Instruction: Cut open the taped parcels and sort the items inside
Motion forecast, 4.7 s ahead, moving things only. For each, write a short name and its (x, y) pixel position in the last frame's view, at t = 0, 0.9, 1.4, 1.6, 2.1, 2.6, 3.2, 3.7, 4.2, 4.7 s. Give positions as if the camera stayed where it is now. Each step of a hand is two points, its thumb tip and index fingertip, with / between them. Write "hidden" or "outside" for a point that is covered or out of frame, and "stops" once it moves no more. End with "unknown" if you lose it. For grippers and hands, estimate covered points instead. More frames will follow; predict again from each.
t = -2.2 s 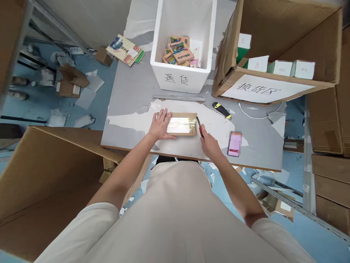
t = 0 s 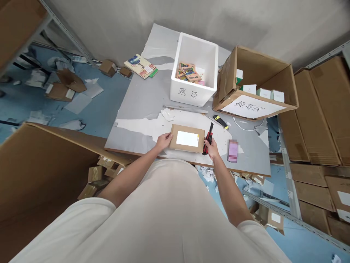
small taped cardboard parcel: (187, 138) (190, 138) (190, 135) (189, 134) (190, 134) (190, 135) (193, 136) (193, 136) (194, 133) (191, 136)
red and black utility knife: (208, 140) (212, 138) (193, 132) (189, 134) (196, 135) (226, 145) (212, 149) (213, 152) (217, 155) (205, 138)
left hand: (172, 135)/(173, 134) (173, 135)/(172, 140) (178, 142)/(183, 141) (178, 142)/(183, 142) (178, 142)/(183, 141) (179, 142)/(183, 141) (186, 146)/(188, 125) (187, 146)/(188, 126) (190, 145)/(186, 124) (180, 141)/(180, 136)
right hand: (206, 141)/(205, 139) (207, 138)/(209, 140) (198, 138)/(189, 129) (196, 139)/(183, 132) (201, 138)/(190, 134) (231, 150)/(218, 141) (213, 151)/(213, 142) (216, 157)/(213, 146) (215, 157)/(221, 147) (205, 137)/(207, 134)

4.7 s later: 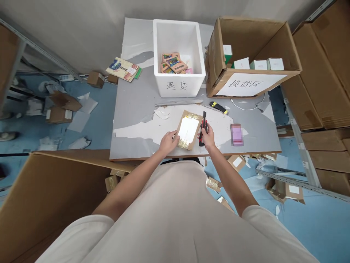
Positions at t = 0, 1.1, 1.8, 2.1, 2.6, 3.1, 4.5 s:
small taped cardboard parcel: (188, 130) (181, 124) (185, 125) (184, 125) (184, 126) (185, 125) (182, 123)
red and black utility knife: (203, 129) (211, 118) (198, 122) (196, 125) (198, 136) (210, 133) (205, 136)
left hand: (178, 137)/(177, 132) (168, 130)/(163, 123) (185, 136)/(179, 115) (185, 136)/(180, 115) (185, 137)/(179, 115) (182, 133)/(177, 119) (180, 150)/(179, 134)
right hand: (202, 128)/(204, 123) (209, 122)/(208, 120) (205, 137)/(203, 124) (205, 141)/(203, 128) (206, 146)/(204, 135) (213, 143)/(219, 130) (191, 110)/(191, 109)

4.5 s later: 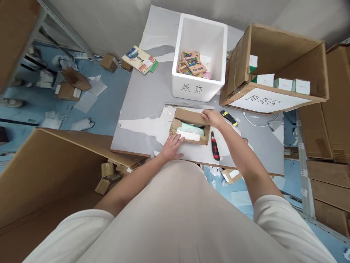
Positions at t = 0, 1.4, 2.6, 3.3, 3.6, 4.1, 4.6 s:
small taped cardboard parcel: (190, 129) (194, 130) (189, 127) (185, 131) (192, 119) (192, 122) (192, 122)
green and white product box: (192, 129) (193, 129) (187, 128) (193, 119) (223, 123) (193, 144) (193, 145)
left hand: (182, 155)/(184, 139) (187, 136)/(186, 134) (180, 144)/(174, 117) (180, 141)/(175, 114) (182, 130)/(177, 105) (185, 139)/(183, 123) (194, 157)/(194, 137)
right hand: (202, 117)/(202, 115) (202, 136)/(199, 134) (196, 135)/(196, 125) (194, 124)/(194, 114) (225, 136)/(232, 120) (194, 151)/(194, 143) (196, 153)/(195, 145)

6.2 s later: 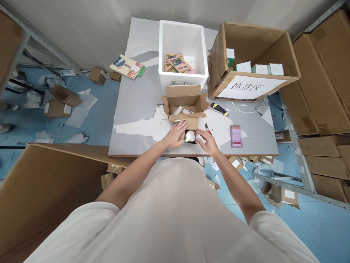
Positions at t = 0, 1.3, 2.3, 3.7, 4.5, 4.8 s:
light green bottle: (189, 136) (191, 106) (192, 107) (196, 111) (191, 134) hidden
left hand: (185, 140)/(190, 126) (189, 135)/(175, 115) (173, 125)/(185, 123) (170, 124)/(185, 124) (193, 143)/(189, 128) (190, 143)/(186, 128)
right hand: (198, 140)/(195, 132) (205, 85)/(207, 78) (209, 87)/(202, 79) (213, 110)/(204, 83) (191, 142)/(189, 129) (187, 146)/(185, 132)

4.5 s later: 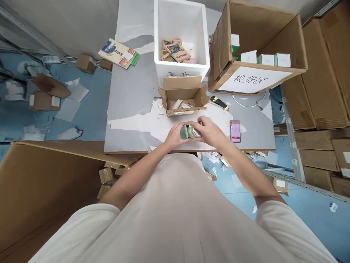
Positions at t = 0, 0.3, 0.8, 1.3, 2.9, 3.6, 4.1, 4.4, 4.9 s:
green and white product box: (189, 132) (185, 132) (189, 130) (191, 132) hidden (251, 30) (253, 43) (260, 35) (240, 47)
left hand: (193, 140)/(189, 125) (190, 140)/(186, 124) (189, 141)/(190, 133) (189, 140)/(186, 124) (170, 112)/(171, 112) (172, 114)/(172, 110) (172, 119)/(174, 114) stops
right hand: (192, 140)/(189, 126) (186, 143)/(184, 128) (199, 121)/(195, 118) (194, 141)/(188, 130) unknown

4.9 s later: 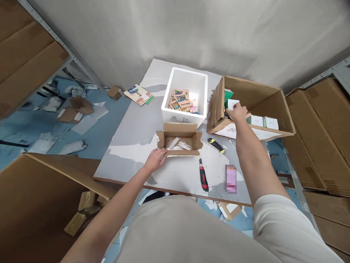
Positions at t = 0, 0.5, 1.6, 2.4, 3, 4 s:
small taped cardboard parcel: (180, 140) (180, 139) (199, 175) (226, 249) hidden outside
left hand: (165, 157)/(169, 152) (161, 155)/(157, 142) (176, 186)/(177, 168) (219, 221)/(218, 209) (157, 153)/(156, 140) (194, 206)/(197, 195)
right hand: (227, 111)/(232, 109) (222, 139)/(226, 131) (198, 215)/(209, 203) outside/(220, 261) (176, 174)/(178, 165) (202, 243)/(209, 240)

